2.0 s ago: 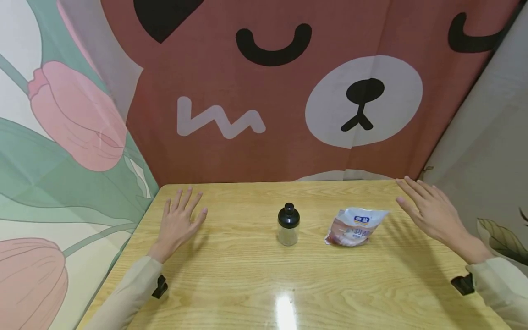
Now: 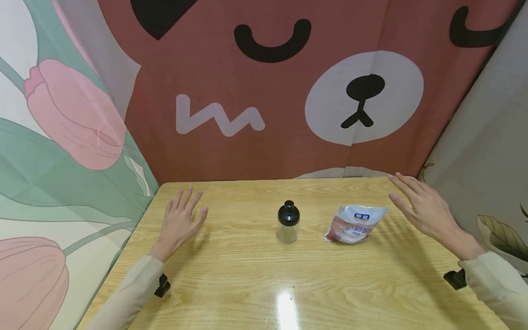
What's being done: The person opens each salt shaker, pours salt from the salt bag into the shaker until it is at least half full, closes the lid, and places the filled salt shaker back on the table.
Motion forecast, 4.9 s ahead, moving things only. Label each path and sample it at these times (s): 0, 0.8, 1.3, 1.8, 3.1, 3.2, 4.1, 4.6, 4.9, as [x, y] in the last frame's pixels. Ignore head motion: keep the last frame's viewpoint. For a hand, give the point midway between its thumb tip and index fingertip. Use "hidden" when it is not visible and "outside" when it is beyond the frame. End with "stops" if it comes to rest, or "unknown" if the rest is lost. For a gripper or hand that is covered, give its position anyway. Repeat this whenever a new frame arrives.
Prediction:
right hand: [392, 187] [392, 186] [391, 185] [388, 185] [380, 186] [379, 187] [369, 187] [365, 188] [363, 189]

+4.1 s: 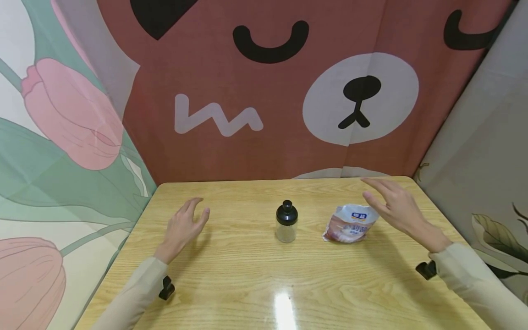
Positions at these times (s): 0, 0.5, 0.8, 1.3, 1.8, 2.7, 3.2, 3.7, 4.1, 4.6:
left hand: [208, 204] [209, 204] [209, 204] [209, 204] [209, 205] [210, 205] [211, 206] [215, 206] [217, 207] [220, 208]
right hand: [367, 187] [362, 187] [360, 188] [356, 190] [355, 190] [353, 190] [349, 192] [343, 194] [340, 196] [334, 199]

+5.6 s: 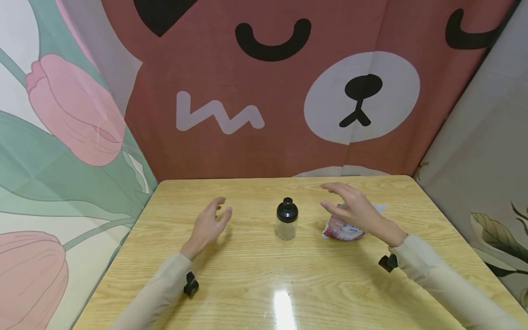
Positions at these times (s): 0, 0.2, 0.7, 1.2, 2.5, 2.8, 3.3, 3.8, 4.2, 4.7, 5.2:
left hand: [230, 204] [232, 204] [237, 204] [245, 207] [270, 212] [275, 216] [285, 215] [293, 216] stops
right hand: [324, 196] [320, 196] [312, 197] [304, 198] [290, 201] [288, 201] stops

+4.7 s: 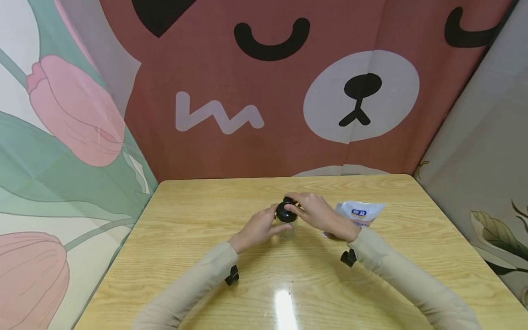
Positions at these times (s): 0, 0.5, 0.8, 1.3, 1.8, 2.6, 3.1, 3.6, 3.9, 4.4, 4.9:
right hand: [286, 202] [286, 204] [287, 203] [288, 203] [288, 203] [288, 201] [289, 201] [291, 203] [292, 205] [294, 206] [296, 207]

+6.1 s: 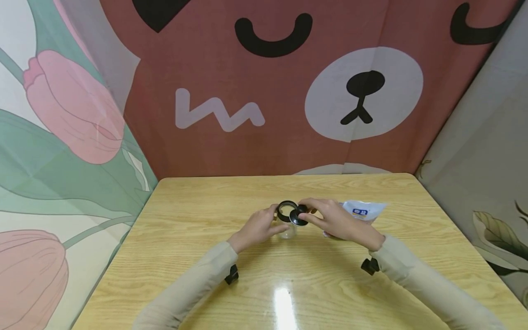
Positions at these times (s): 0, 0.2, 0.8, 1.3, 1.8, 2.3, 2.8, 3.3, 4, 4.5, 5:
black salt shaker lid: [299, 214] [301, 216] [304, 220] [305, 229] [306, 236] [306, 241] stops
right hand: [301, 211] [302, 212] [306, 218] [308, 228] [307, 235] [306, 240] [307, 241] [307, 242] [306, 241] [307, 240] [311, 236]

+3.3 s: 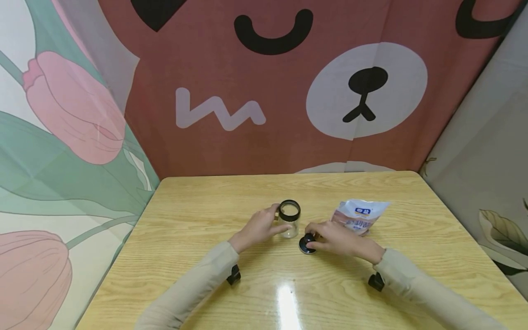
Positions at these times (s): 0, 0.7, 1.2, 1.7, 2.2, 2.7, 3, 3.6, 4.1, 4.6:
left hand: [289, 217] [289, 217] [290, 216] [290, 216] [287, 209] [287, 206] [288, 205] [292, 202] [296, 201] [300, 202]
right hand: [308, 241] [308, 241] [309, 240] [313, 236] [316, 235] [324, 236] [330, 237] [333, 240] [340, 245] [348, 247]

